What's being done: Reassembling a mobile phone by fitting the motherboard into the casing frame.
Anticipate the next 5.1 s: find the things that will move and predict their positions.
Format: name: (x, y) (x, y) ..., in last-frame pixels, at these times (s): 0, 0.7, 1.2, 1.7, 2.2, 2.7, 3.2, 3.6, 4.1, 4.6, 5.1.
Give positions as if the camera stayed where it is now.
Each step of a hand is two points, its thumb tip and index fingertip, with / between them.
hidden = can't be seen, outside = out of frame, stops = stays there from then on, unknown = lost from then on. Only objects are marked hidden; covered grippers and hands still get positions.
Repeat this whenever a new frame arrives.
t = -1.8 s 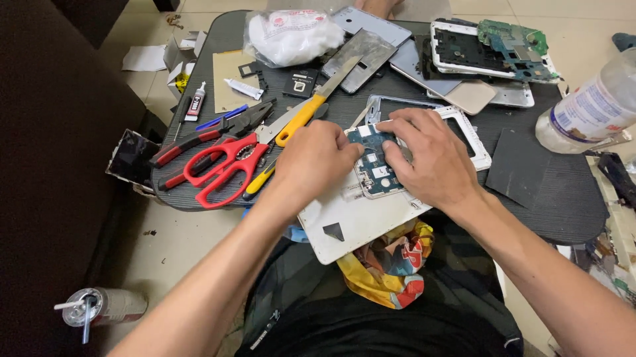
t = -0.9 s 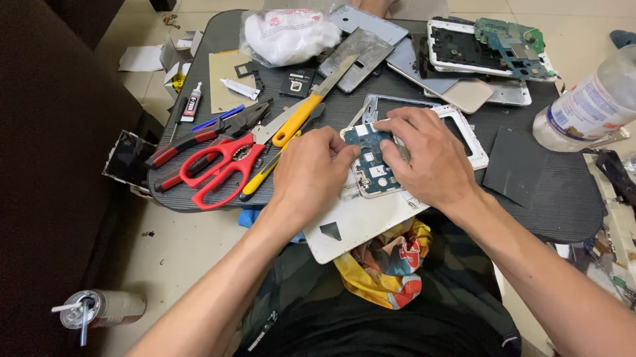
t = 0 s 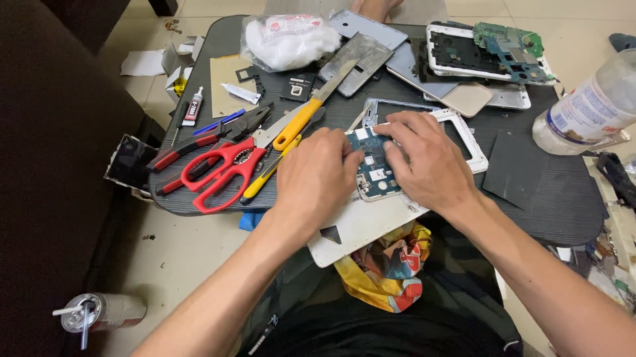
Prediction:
metal tweezers: (353, 152) (350, 154) (346, 153) (358, 158) (362, 156) (361, 157) (357, 151) (358, 152) (367, 147) (357, 151) (366, 149)
left hand: (354, 155)/(348, 163) (357, 158)/(347, 161) (349, 163)/(342, 155) (357, 165)/(349, 160) (365, 164)/(352, 160) (364, 164)/(352, 159) (355, 160)/(351, 160) (357, 162)/(350, 159) (360, 158)/(353, 147) (357, 159)/(349, 158) (360, 155)/(350, 148)
right hand: (392, 143)/(377, 133) (402, 141)/(379, 130) stops

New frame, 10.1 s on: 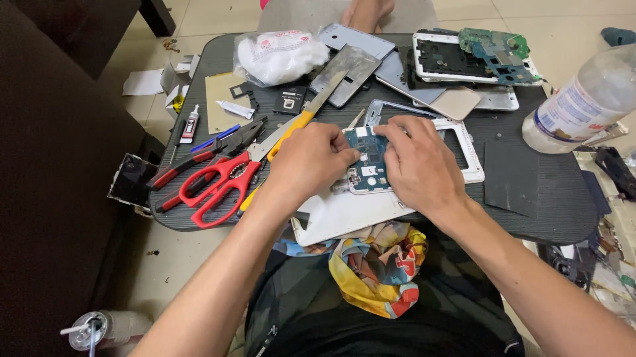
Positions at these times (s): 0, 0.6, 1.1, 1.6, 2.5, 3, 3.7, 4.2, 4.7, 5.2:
metal tweezers: (348, 151) (355, 152) (366, 144) (337, 145) (327, 148) (324, 150) (342, 157) stops
left hand: (346, 156)/(341, 160) (359, 158)/(345, 160) (356, 156)/(354, 139) (344, 153)/(340, 146) (331, 151)/(327, 144) (329, 151)/(325, 146) (343, 162)/(342, 153) stops
right hand: (395, 144)/(377, 131) (395, 143)/(377, 130) (393, 144)/(379, 131) (394, 145)/(377, 133) (371, 150)/(367, 150) (357, 147)/(372, 151) (389, 119)/(389, 132) (388, 120)/(382, 128) (386, 125)/(379, 131) (385, 132)/(375, 134)

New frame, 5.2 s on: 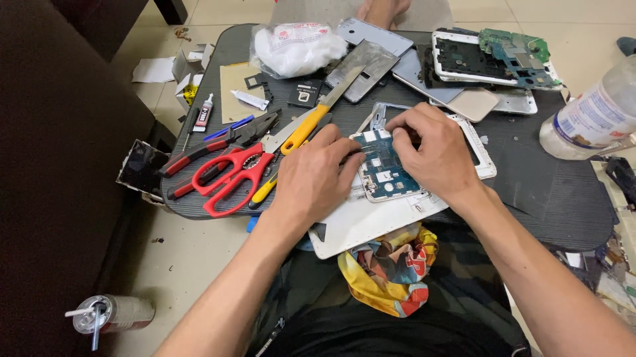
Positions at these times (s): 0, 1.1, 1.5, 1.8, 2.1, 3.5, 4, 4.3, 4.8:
metal tweezers: (358, 150) (348, 131) (354, 144) (360, 145) (362, 147) (362, 150) (366, 151) (363, 149) (353, 141)
left hand: (357, 154)/(355, 150) (349, 139)/(349, 130) (356, 150)/(357, 140) (358, 149)/(360, 142) (360, 149)/(361, 145) (362, 153)/(361, 150) (366, 153)/(366, 149) (362, 153)/(361, 148) (358, 145)/(357, 138)
right hand: (400, 129)/(390, 131) (369, 180)/(377, 150) (373, 186)/(379, 159) stops

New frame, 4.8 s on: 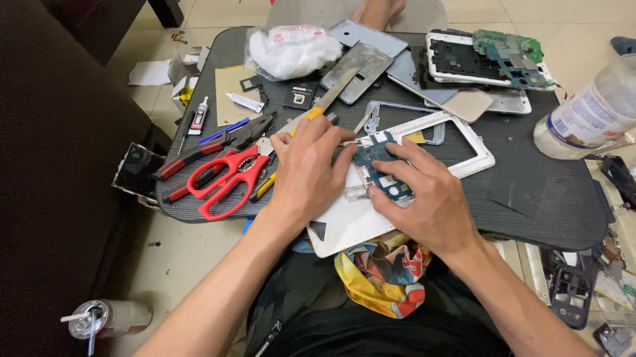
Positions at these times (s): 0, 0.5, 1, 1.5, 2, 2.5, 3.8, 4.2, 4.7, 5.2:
white phone frame with blue motherboard: (419, 157) (420, 158) (422, 158) (423, 153) (399, 131) (390, 136) (384, 138) stops
metal tweezers: (349, 143) (356, 146) (351, 145) (350, 138) (336, 123) (356, 149) (352, 150) (354, 156) (357, 157) (362, 155)
left hand: (354, 147)/(353, 140) (359, 150)/(356, 143) (356, 149)/(357, 139) (351, 143)/(351, 138) (335, 133)/(332, 122) (359, 153)/(353, 152) (356, 152)/(351, 155) (361, 160)/(353, 163) (362, 160)/(355, 161) (366, 159)/(360, 163)
right hand: (369, 188)/(374, 166) (388, 154)/(388, 150) (394, 150)/(396, 124) (373, 183)/(399, 135) (399, 206)/(387, 134) (388, 181)/(392, 134) (378, 188)/(384, 141) stops

